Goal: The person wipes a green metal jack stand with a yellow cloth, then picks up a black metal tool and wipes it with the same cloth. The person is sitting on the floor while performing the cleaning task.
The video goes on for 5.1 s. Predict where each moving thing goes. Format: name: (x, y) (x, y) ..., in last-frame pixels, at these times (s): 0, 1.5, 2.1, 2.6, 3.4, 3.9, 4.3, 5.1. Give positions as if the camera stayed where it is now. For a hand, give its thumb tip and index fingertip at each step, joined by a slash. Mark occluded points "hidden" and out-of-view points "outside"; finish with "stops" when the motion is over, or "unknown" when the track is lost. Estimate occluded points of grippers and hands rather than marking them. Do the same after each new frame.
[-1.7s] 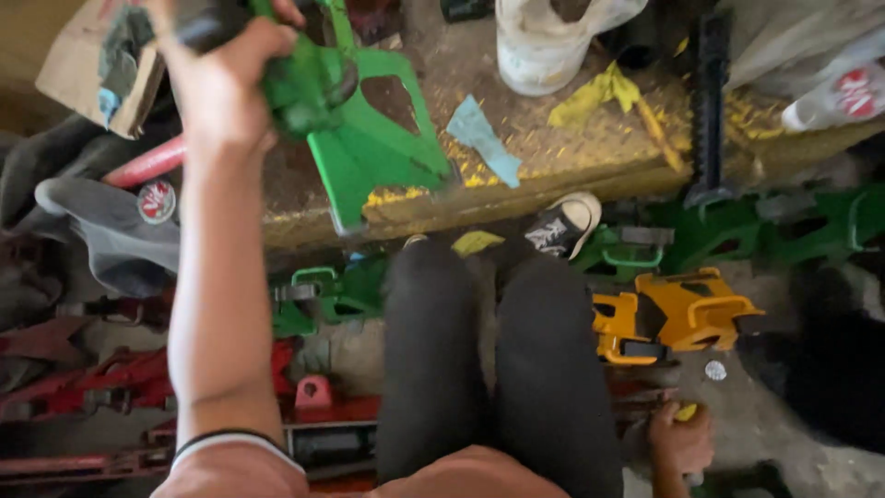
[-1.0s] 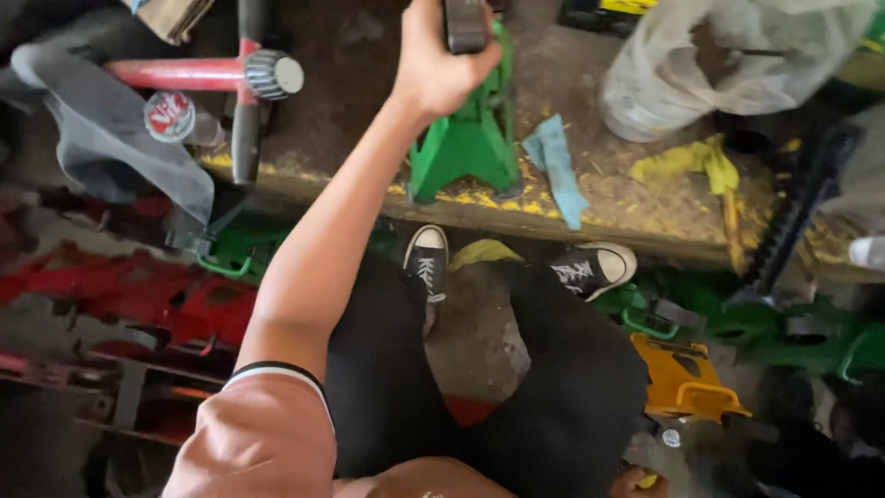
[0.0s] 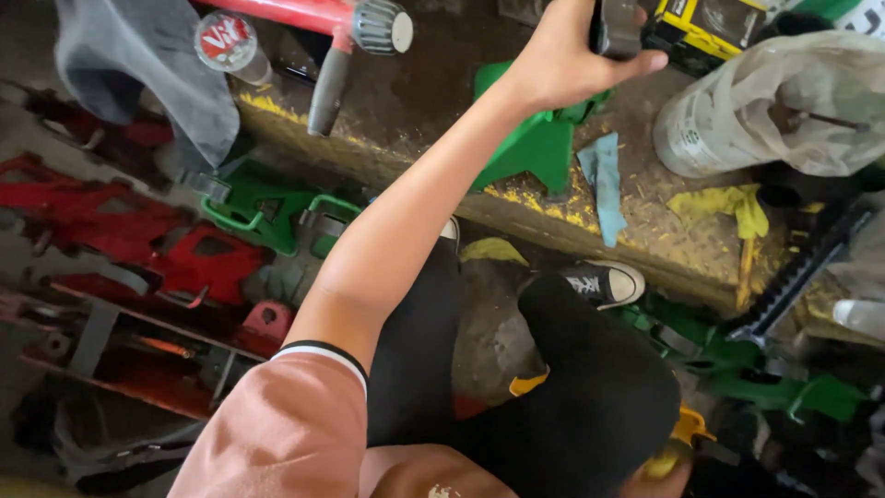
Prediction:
green metal jack stand base: (536, 133) (536, 122) (549, 104) stops
black toothed metal ratchet bar: (617, 30) hidden (458, 190) (435, 177) (369, 186) (376, 197) (372, 190) (343, 195)
yellow cloth: (661, 463) (591, 122) (617, 129) (480, 217) (500, 232) (497, 240) (505, 227) (514, 217)
right hand: (687, 466)/(676, 453) (610, 78)/(595, 79) (625, 82)/(618, 109) (497, 180)/(480, 172) (467, 187)/(467, 211) (466, 191)/(454, 218) (491, 163)/(489, 181) (517, 158)/(486, 168)

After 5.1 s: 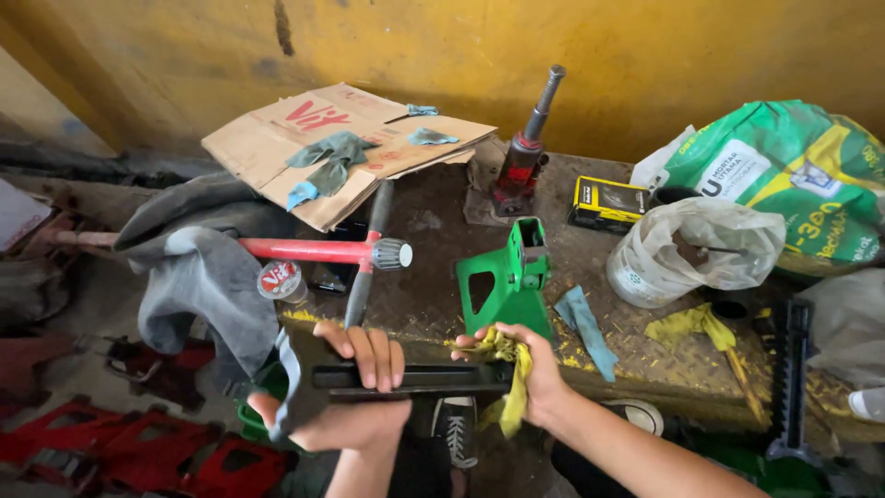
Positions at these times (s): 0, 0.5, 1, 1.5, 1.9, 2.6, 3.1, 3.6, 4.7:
black toothed metal ratchet bar: (387, 380) (368, 381) (398, 383) (402, 384) (396, 385) (403, 385) (413, 388) (417, 400) (408, 387)
yellow cloth: (507, 373) (498, 384) (530, 468) (524, 451) (503, 406) (487, 414) (476, 376) (492, 401) (477, 389)
left hand: (247, 407)/(345, 355) (248, 363)/(324, 345) (286, 356)/(383, 340) (280, 369)/(381, 342) (281, 377)/(381, 346) (310, 386)/(406, 356) (326, 420)/(429, 361) (390, 408)/(422, 370) (312, 389)/(398, 375)
right hand: (499, 329)/(478, 340) (486, 362)/(465, 350) (458, 368)/(457, 395) (462, 364)/(470, 392) (464, 362)/(470, 379) (461, 360)/(470, 380) (472, 342)/(473, 377) (477, 345)/(489, 370) (455, 399)/(468, 374)

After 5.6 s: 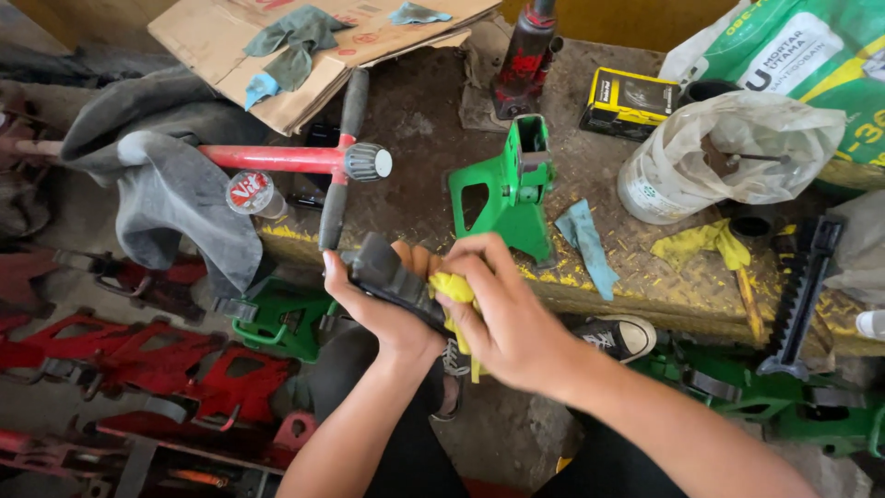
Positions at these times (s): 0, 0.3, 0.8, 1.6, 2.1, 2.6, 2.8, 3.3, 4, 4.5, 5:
black toothed metal ratchet bar: (401, 288) (400, 282) (401, 281) (387, 279) (394, 276) (419, 285) (418, 285) (422, 291) (445, 301) (485, 372) (500, 383)
yellow cloth: (458, 304) (451, 297) (443, 288) (437, 304) (428, 326) (469, 311) (468, 310) (470, 306) (501, 286) (478, 314) (448, 282)
left hand: (322, 259)/(395, 285) (329, 262)/(405, 268) (332, 261)/(397, 254) (326, 262)/(403, 260) (343, 268)/(419, 267) (370, 263)/(434, 266) (372, 262)/(435, 270) (371, 262)/(449, 257) (391, 265)/(457, 261) (399, 273)/(475, 270) (432, 287)/(445, 264)
right hand: (444, 303)/(445, 275) (441, 307)/(434, 260) (438, 304)/(428, 247) (463, 326)/(442, 282) (451, 328)/(436, 287) (497, 314)/(478, 263) (487, 308)/(476, 262) (448, 335)/(450, 250) (486, 327)/(486, 249) (467, 332)/(458, 273) (453, 343)/(453, 268)

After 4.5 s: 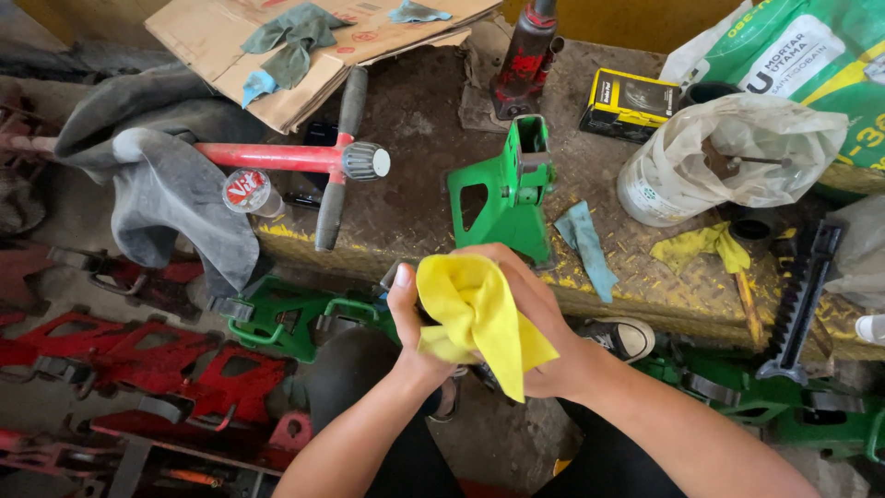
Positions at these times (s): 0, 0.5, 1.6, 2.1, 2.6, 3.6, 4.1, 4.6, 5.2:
black toothed metal ratchet bar: (484, 373) (499, 385) (489, 382) (482, 371) (481, 364) (481, 363) hidden hidden hidden
yellow cloth: (477, 315) (446, 284) (456, 292) (466, 297) (472, 303) (468, 289) (460, 297) stops
left hand: (397, 274)/(474, 272) (431, 288)/(443, 266) (405, 279)/(454, 269) (404, 276)/(452, 263) (395, 273)/(446, 270) (407, 283)/(443, 265) (398, 283)/(446, 273) (399, 284)/(446, 272) (406, 284)/(447, 273)
right hand: (466, 333)/(457, 274) (451, 345)/(452, 269) (468, 332)/(458, 275) (474, 323)/(459, 273) (474, 317)/(462, 297) (472, 323)/(461, 292) (441, 341)/(450, 278) stops

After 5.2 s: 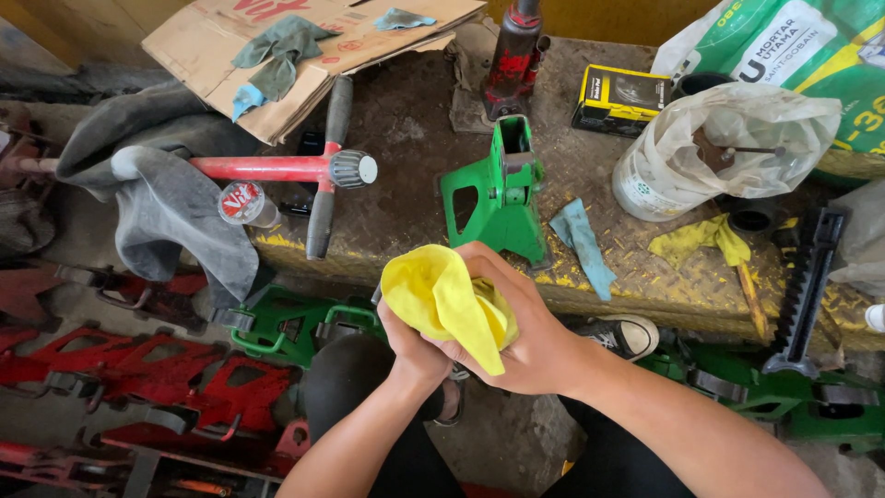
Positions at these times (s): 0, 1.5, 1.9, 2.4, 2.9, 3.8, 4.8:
yellow cloth: (445, 302) (420, 300) (419, 291) (412, 303) stops
left hand: (401, 288)/(442, 275) (328, 286)/(396, 257) (325, 285)/(393, 252) (318, 285)/(373, 261) (319, 286)/(379, 258) (311, 286)/(356, 262) (314, 286)/(357, 263)
right hand: (433, 344)/(438, 281) (435, 353)/(420, 284) stops

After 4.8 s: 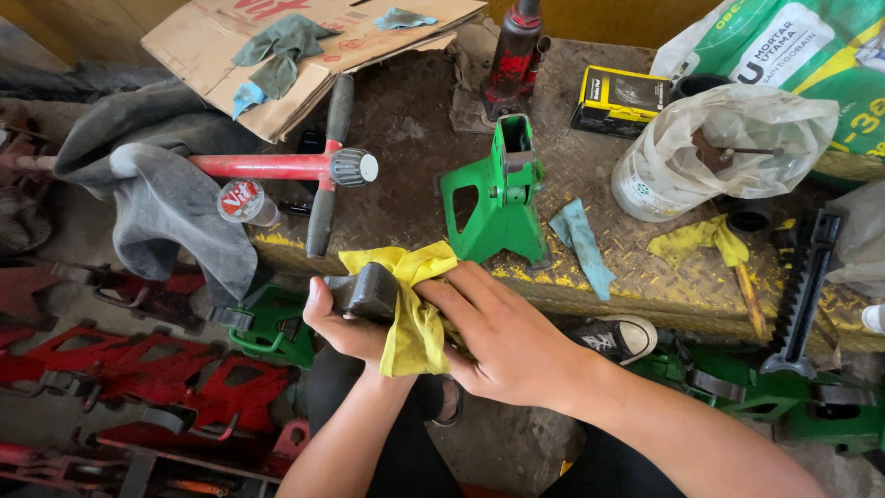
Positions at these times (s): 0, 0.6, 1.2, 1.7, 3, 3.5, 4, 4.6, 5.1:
black toothed metal ratchet bar: (369, 293) (369, 292) (370, 290) (379, 296) (364, 316) (364, 319) (383, 324) (374, 323) (378, 329)
yellow cloth: (411, 302) (410, 301) (413, 300) (416, 303) (423, 328) (439, 325) (476, 336) (464, 341) (460, 332)
left hand: (313, 285)/(357, 262) (312, 283)/(360, 259) (313, 282)/(359, 260) (324, 280)/(377, 258) (285, 304)/(363, 315) (274, 308)/(356, 318) (273, 311)/(358, 321) (272, 308)/(359, 319) (292, 318)/(371, 327)
right hand: (434, 352)/(419, 285) (432, 354)/(418, 283) (433, 354)/(418, 284) (443, 354)/(420, 283) (451, 322)/(413, 290) (450, 315)/(445, 304) (482, 326)/(444, 305) (475, 331)/(434, 311) (444, 312)/(435, 300)

